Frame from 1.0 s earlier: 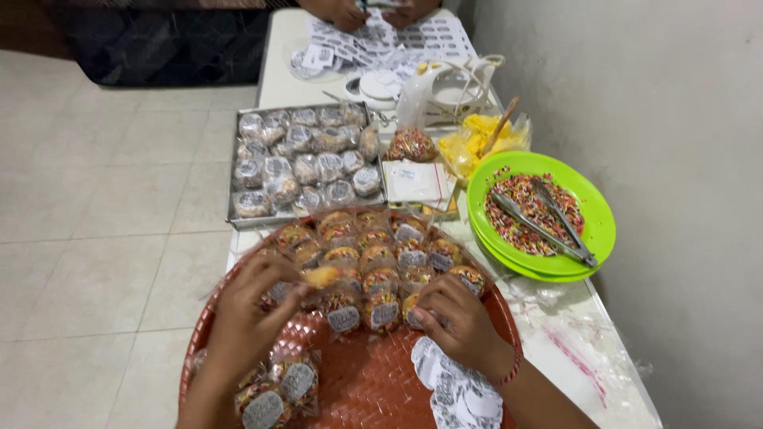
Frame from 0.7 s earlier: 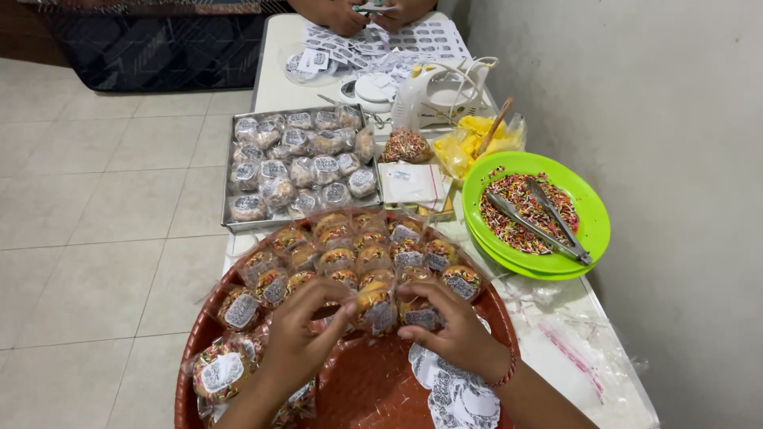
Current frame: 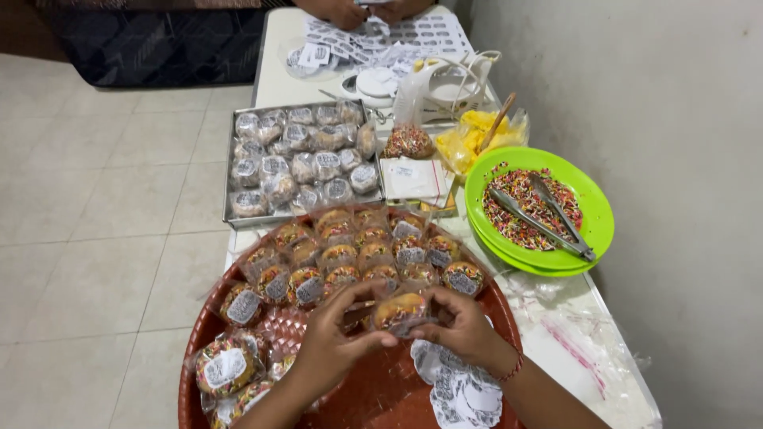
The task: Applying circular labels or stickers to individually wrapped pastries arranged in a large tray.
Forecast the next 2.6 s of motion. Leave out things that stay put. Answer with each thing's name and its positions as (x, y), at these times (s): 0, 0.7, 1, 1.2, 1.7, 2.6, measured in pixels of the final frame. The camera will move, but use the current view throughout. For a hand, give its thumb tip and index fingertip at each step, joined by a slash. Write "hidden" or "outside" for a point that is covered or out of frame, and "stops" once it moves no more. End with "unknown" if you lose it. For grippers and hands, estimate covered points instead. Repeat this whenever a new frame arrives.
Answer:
wrapped sprinkle pastry with round label: (401, 312) (398, 318) (406, 303) (393, 291) (401, 292) (389, 328)
left hand: (394, 339)/(381, 288) (399, 337)/(396, 310) (387, 319)/(376, 319) (407, 336)/(386, 287) (408, 338)/(400, 292) (378, 312)/(374, 312)
right hand: (415, 335)/(415, 311) (409, 326)/(404, 304) (414, 308)/(414, 291) (423, 306)/(412, 285) (403, 319)/(415, 285) (417, 322)/(398, 307)

